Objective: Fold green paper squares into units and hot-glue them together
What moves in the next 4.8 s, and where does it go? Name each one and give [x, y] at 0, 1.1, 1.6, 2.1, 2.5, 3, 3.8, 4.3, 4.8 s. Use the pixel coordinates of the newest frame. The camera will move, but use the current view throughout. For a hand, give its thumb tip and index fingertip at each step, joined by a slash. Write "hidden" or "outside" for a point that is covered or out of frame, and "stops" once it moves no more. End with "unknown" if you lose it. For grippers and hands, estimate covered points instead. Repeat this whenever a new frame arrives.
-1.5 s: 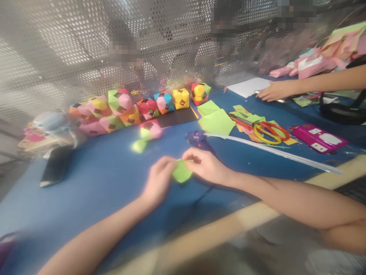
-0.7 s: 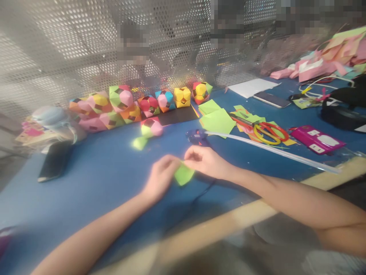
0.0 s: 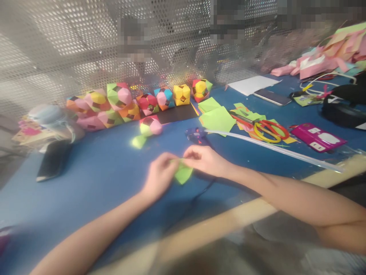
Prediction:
left hand: [177, 162]/[178, 164] [183, 165]/[184, 167] [184, 167]/[186, 165] [178, 168]/[179, 169] [180, 169]/[181, 169] [183, 170]/[182, 169] [180, 164]/[181, 157] [181, 162]/[184, 162] [176, 158]/[178, 157]
right hand: [182, 163]/[185, 163] [187, 162]/[189, 166] [189, 160]/[192, 165] [187, 159]/[185, 167] [185, 163]/[185, 167] [186, 162]/[187, 168] [188, 158]/[191, 164] [186, 163]/[190, 170] [188, 157]/[189, 163]

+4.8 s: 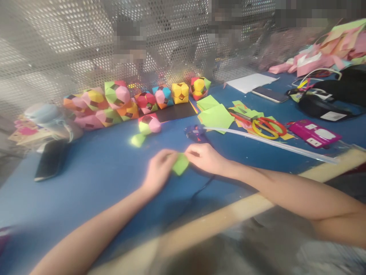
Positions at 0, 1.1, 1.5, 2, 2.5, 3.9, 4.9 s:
green folded paper unit: [180, 163] [178, 159] [162, 149] [152, 147] [161, 141] stops
light green folded paper unit: [138, 140] [138, 140] [138, 140] [138, 140] hidden [142, 130] [171, 149]
left hand: [175, 155]/[177, 155] [178, 160]/[178, 152] [158, 149]/[160, 143] [153, 141]/[153, 137] [147, 138]/[152, 135] [144, 133]/[144, 128] [171, 156]/[168, 141]
right hand: [187, 154]/[188, 161] [187, 152]/[189, 160] [183, 158]/[184, 163] [196, 163]/[203, 168] [207, 141]/[216, 145] [200, 142]/[196, 139] [200, 141]/[196, 139]

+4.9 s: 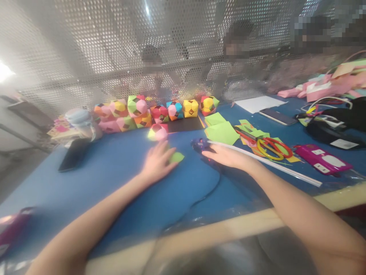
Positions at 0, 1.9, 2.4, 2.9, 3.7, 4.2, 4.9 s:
light green folded paper unit: [177, 157] [183, 151] [183, 151] [183, 151] [191, 145] [198, 138] [198, 138]
blue hot glue gun with long glue stick: [202, 146] hidden [115, 149] [118, 149] stops
left hand: [177, 163]/[175, 149] [104, 223]/[110, 229] [96, 213]/[104, 213] unknown

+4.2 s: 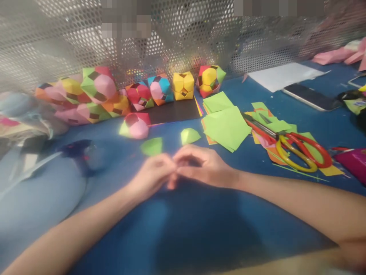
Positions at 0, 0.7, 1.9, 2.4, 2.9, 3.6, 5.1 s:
green folded paper unit: [152, 147] [152, 147] [152, 147] [157, 147] [160, 156] [165, 159] [161, 149]
light green folded paper unit: [190, 136] [190, 136] [190, 136] [183, 135] [181, 141] [184, 145] [178, 147]
left hand: [178, 165]/[172, 172] [175, 169]/[174, 175] [147, 144]/[148, 137] [151, 149]/[152, 138] [154, 150]/[158, 150] [166, 167]/[164, 162] [162, 156]/[161, 143]
right hand: [178, 167]/[175, 164] [177, 168]/[178, 178] [254, 134]/[245, 132] [192, 139]/[180, 135] [188, 145]/[180, 138] [189, 151]/[179, 140] [181, 156]/[173, 138]

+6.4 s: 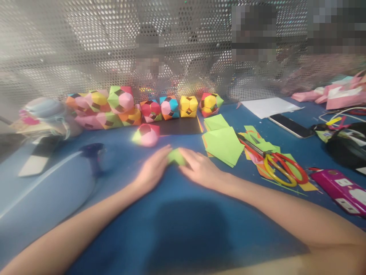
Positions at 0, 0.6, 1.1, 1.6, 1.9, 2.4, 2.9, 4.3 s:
green folded paper unit: [172, 157] [173, 157] [169, 152] [170, 147] [161, 141] stops
light green folded paper unit: [180, 157] [179, 158] [181, 152] [181, 146] [171, 140] stops
partly assembled pink, red and green paper ball: [146, 135] [146, 135] [147, 135] [149, 128] [150, 125] [148, 128] [148, 128] [199, 164]
left hand: [167, 158]/[172, 150] [168, 159]/[172, 150] [154, 144]/[149, 131] unknown
right hand: [181, 166]/[176, 150] [180, 167]/[175, 152] [182, 160]/[179, 146] [182, 154]/[179, 140] [172, 148]/[170, 135] [165, 132]/[166, 128] [158, 126]/[161, 124] [224, 180]/[227, 174]

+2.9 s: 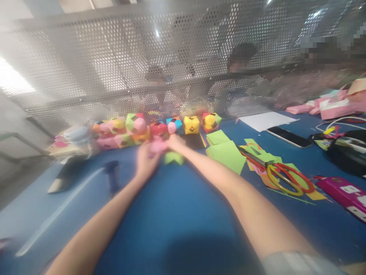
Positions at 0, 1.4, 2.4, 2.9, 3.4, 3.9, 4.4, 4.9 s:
partly assembled pink, red and green paper ball: [158, 145] [204, 175] [204, 178] [202, 174] [201, 174] [211, 188] [213, 193] [217, 178]
left hand: [160, 152]/[155, 145] [192, 186]/[191, 172] [196, 192]/[198, 178] [191, 170]/[199, 168] [192, 172]/[199, 169] [198, 199]/[207, 184] [201, 198]/[211, 186] [200, 187]/[205, 169]
right hand: [166, 143]/[169, 142] [230, 190]/[232, 185] [224, 179]/[220, 171] [219, 187]/[212, 171] [215, 178]/[215, 161] [221, 198]/[217, 170] [224, 209]/[217, 177] [230, 185]/[225, 163]

